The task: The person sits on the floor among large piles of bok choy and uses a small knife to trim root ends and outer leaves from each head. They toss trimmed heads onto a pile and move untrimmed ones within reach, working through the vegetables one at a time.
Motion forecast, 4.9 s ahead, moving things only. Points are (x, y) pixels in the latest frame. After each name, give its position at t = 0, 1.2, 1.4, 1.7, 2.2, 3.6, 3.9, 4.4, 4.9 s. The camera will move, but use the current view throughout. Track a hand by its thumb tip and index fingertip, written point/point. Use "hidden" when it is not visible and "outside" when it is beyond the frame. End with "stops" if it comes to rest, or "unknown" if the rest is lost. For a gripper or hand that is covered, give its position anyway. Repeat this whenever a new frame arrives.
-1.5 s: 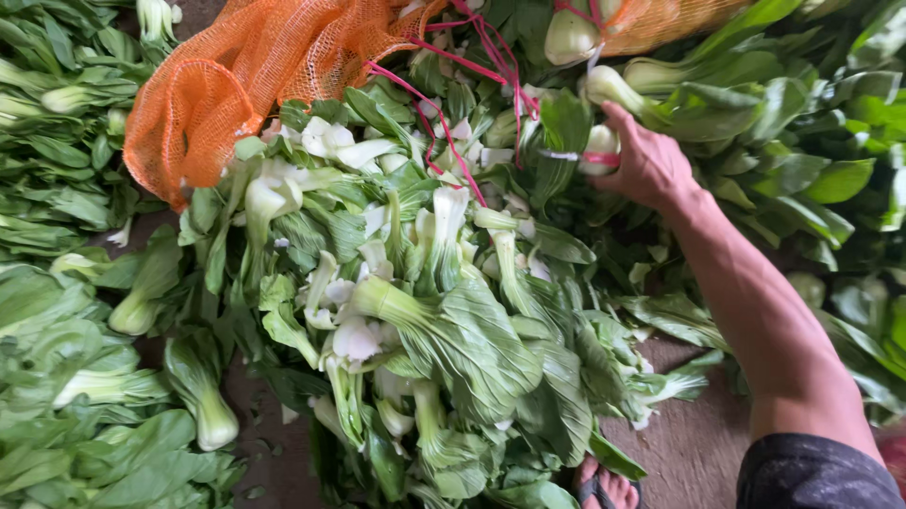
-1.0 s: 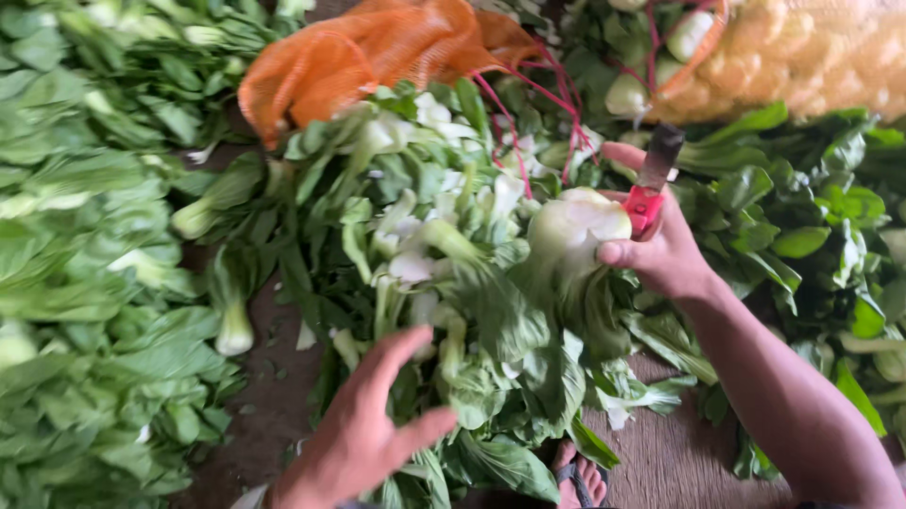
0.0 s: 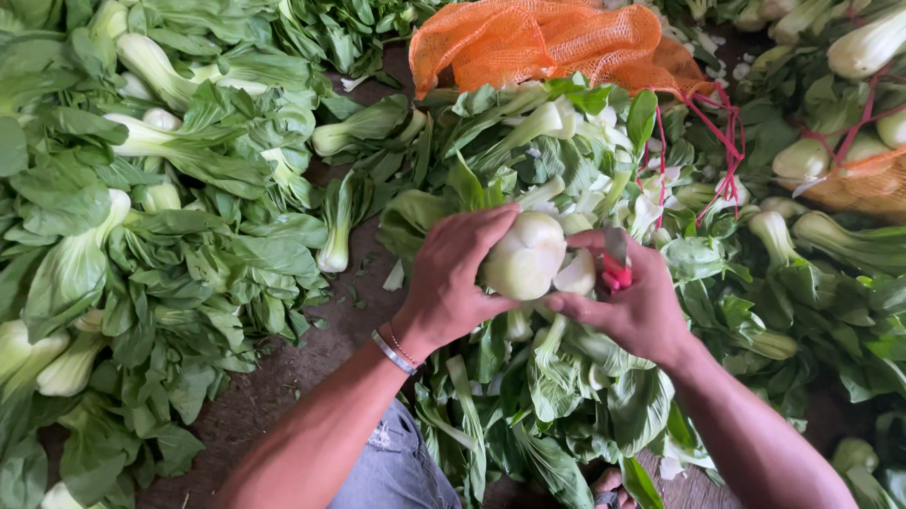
small knife with red handle: (616, 263) (557, 309) (556, 313) (558, 314) (556, 309) (656, 199) (611, 287) (781, 207) (749, 231)
large bok choy with round white base: (524, 257) (525, 269) (526, 271) (529, 270) (526, 267) (531, 286) (554, 289) (674, 234) (517, 240)
left hand: (530, 298)/(512, 212) (548, 322)/(514, 233) (549, 328)/(516, 236) (560, 331)/(517, 239) (557, 321)/(514, 239) (564, 351)/(524, 250) (581, 347)/(534, 252) (580, 380)/(577, 249) (484, 215)/(534, 210)
right hand: (553, 302)/(570, 242) (568, 333)/(608, 306) (567, 336)/(609, 311) (569, 339)/(622, 322) (568, 334)/(618, 318) (663, 228)/(688, 226) (581, 336)/(580, 249) (698, 223)/(695, 193) (704, 247)/(652, 233)

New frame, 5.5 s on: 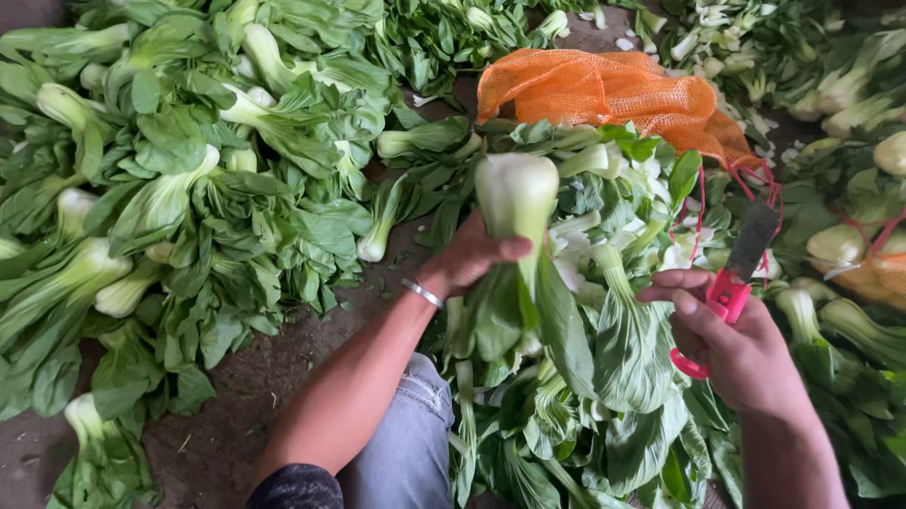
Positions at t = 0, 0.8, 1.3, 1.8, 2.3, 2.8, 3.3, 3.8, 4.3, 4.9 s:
small knife with red handle: (733, 283) (645, 328) (693, 287) (615, 320) (616, 336) (613, 332) (648, 282) (643, 312) (653, 319) (830, 434)
large bok choy with round white base: (518, 233) (589, 305) (548, 284) (569, 299) (573, 314) (573, 318) (571, 306) (404, 354) hidden hidden
left hand: (528, 253)/(550, 212) (584, 355)/(605, 275) (545, 309)/(581, 283) (564, 348)/(584, 321) (561, 372)/(590, 326) (558, 373)/(587, 330) (558, 351)/(584, 307) (378, 302)/(392, 310) (315, 153)/(331, 154) (450, 321)/(485, 305)
right hand: (681, 300)/(659, 279) (606, 346)/(636, 275) (659, 328)/(663, 275) (616, 331)/(641, 319) (610, 355)/(660, 342) (617, 343)/(660, 337) (666, 292)/(682, 321) (655, 305)/(649, 335) (664, 318)/(661, 340) (821, 446)/(833, 457)

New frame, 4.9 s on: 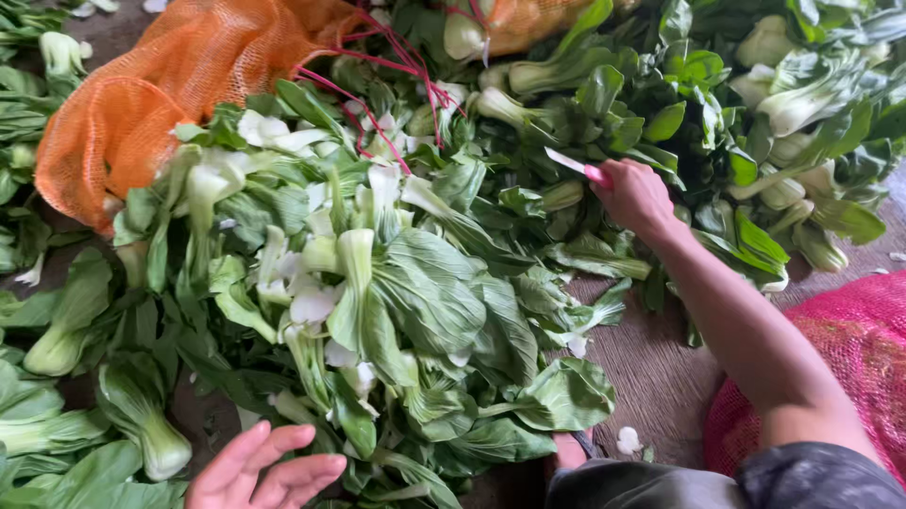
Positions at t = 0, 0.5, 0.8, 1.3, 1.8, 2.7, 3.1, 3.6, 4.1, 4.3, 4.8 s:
small knife with red handle: (585, 170) (606, 196) (586, 166) (226, 246) (302, 383) (309, 400) (296, 403) (296, 390) (311, 300) (341, 223) (362, 273)
small pale green bok choy: (552, 198) (551, 207) (542, 212) (189, 419) (207, 413) (234, 421) (220, 434) (230, 426) (234, 417) (234, 413) (298, 350)
left hand: (240, 495)/(260, 428) (291, 468)/(317, 423) (386, 437)/(349, 375) (257, 432)/(249, 342) (282, 423)/(246, 347) (316, 403)/(232, 362) (314, 425)/(223, 375) (312, 422)/(235, 373) (320, 414)/(247, 361) (315, 416)/(248, 354) (319, 370)/(288, 329)
right hand: (588, 184)/(600, 181) (564, 208)/(564, 181) (566, 216)/(571, 148) (212, 295)/(225, 287) (302, 396)/(337, 351) (312, 430)/(338, 377) (298, 435)/(328, 379) (298, 422)/(333, 366) (322, 310)/(371, 279) (347, 237)/(404, 227) (355, 351)/(320, 292)

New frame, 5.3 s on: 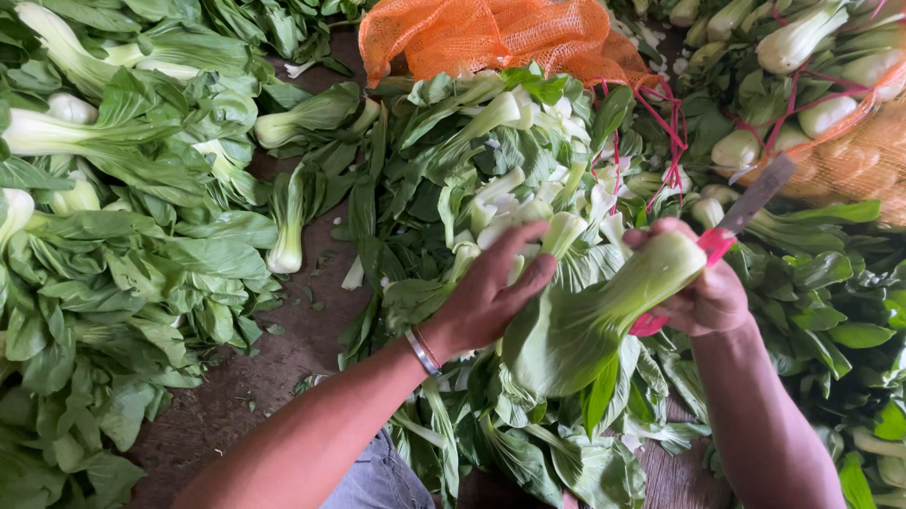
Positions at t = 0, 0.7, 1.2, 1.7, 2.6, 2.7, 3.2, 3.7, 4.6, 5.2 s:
small knife with red handle: (722, 236) (614, 290) (652, 312) (616, 267) (593, 304) (603, 286) (625, 235) (621, 245) (599, 344) (728, 377)
small pale green bok choy: (630, 290) (575, 298) (650, 394) (551, 279) (556, 290) (553, 306) (554, 346) hidden hidden hidden
left hand: (546, 269)/(539, 229) (577, 332)/(578, 264) (551, 354)/(568, 292) (585, 315)/(558, 299) (559, 322)/(559, 290) (566, 327)/(566, 295) (573, 365)/(550, 340) (177, 65)/(216, 48) (486, 361)/(485, 316) (473, 343)/(480, 306)
right hand: (705, 270)/(661, 223) (591, 317)/(584, 237) (634, 348)/(584, 274) (601, 296)/(614, 258) (589, 317)/(608, 293) (602, 294)/(621, 282) (635, 249)/(634, 245) (629, 254)/(624, 255) (602, 344)/(614, 364) (696, 388)/(704, 396)

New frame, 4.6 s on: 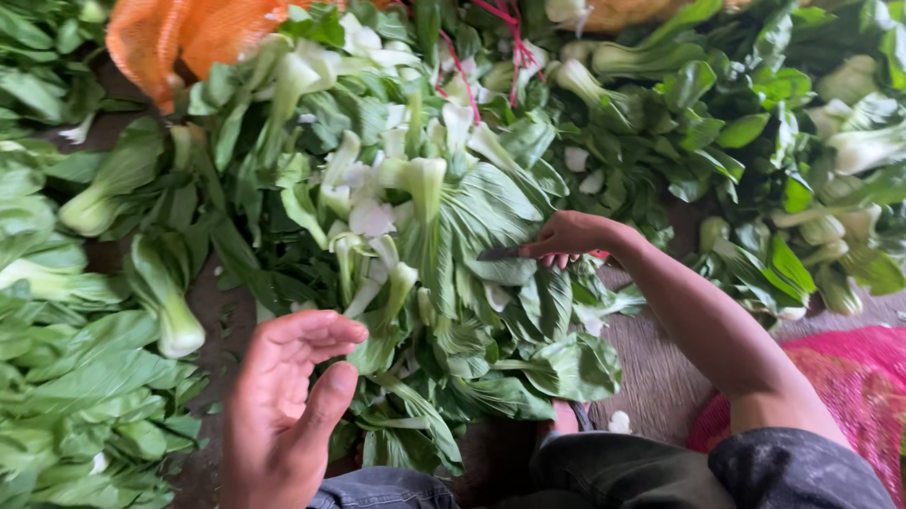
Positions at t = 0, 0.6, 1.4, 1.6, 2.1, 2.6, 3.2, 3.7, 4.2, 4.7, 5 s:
small knife with red handle: (521, 252) (647, 220) (596, 91) (594, 89) (587, 76) (465, 191) (635, 124) (661, 114) (709, 94) outside (583, 108)
slender bok choy with white stalks: (592, 89) (592, 89) (584, 86) (580, 88) (558, 120) (383, 233) (344, 191) (336, 181) stops
large leafy green bok choy: hidden hidden (674, 101) (674, 101) (674, 101) (674, 101) (674, 101) (652, 112) (675, 121) (614, 107) (372, 170)
left hand: (350, 368)/(334, 318) (345, 348)/(337, 304) (320, 350)/(317, 321) (344, 354)/(338, 326) (432, 264)/(419, 231) (339, 220)/(332, 209) (361, 230)/(330, 208) (417, 320)/(374, 318) (402, 343)/(373, 336) (435, 267)/(455, 276) (260, 202)/(355, 160)
right hand: (521, 252)/(544, 263) (623, 246)/(635, 247) (586, 106)/(607, 81) (589, 108)/(600, 90) (572, 96)/(548, 103) (459, 206)/(442, 211) (616, 141)/(640, 117) (636, 138)/(672, 122) (693, 124)/(710, 115) (670, 55)/(697, 33) (511, 173)/(527, 140)

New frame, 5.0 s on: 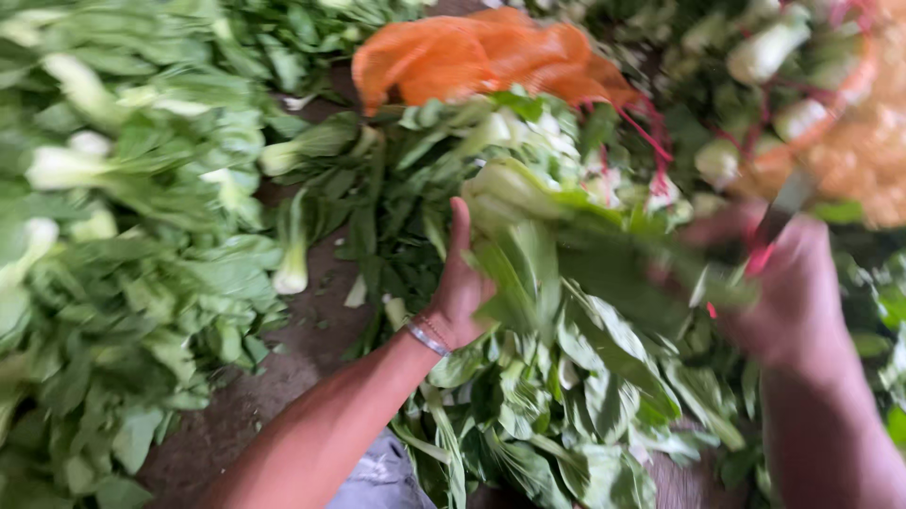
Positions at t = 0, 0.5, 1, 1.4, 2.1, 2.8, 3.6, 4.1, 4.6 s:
small knife with red handle: (762, 250) (675, 275) (642, 287) (715, 276) (774, 323) (725, 310) (770, 310) (678, 227) (618, 262)
large leafy green bok choy: (545, 226) (486, 267) (512, 310) (498, 259) (576, 197) stops
bok choy with dark leaves: hidden hidden hidden hidden (766, 360) (760, 341) (721, 357) (714, 352) (714, 352)
left hand: (464, 213)/(529, 214) (489, 274)/(497, 219) (483, 269)/(504, 272) (464, 209)/(470, 224) (435, 233)/(389, 181) (466, 285)/(424, 227) (441, 304)/(409, 238) unknown
right hand: (675, 274)/(702, 255) (620, 300)/(626, 265) (594, 312)/(601, 242) (684, 295)/(702, 265) (751, 338)/(777, 338) (698, 326)/(753, 288) (736, 324)/(772, 307) (657, 220)/(677, 225) (605, 273)/(610, 262)

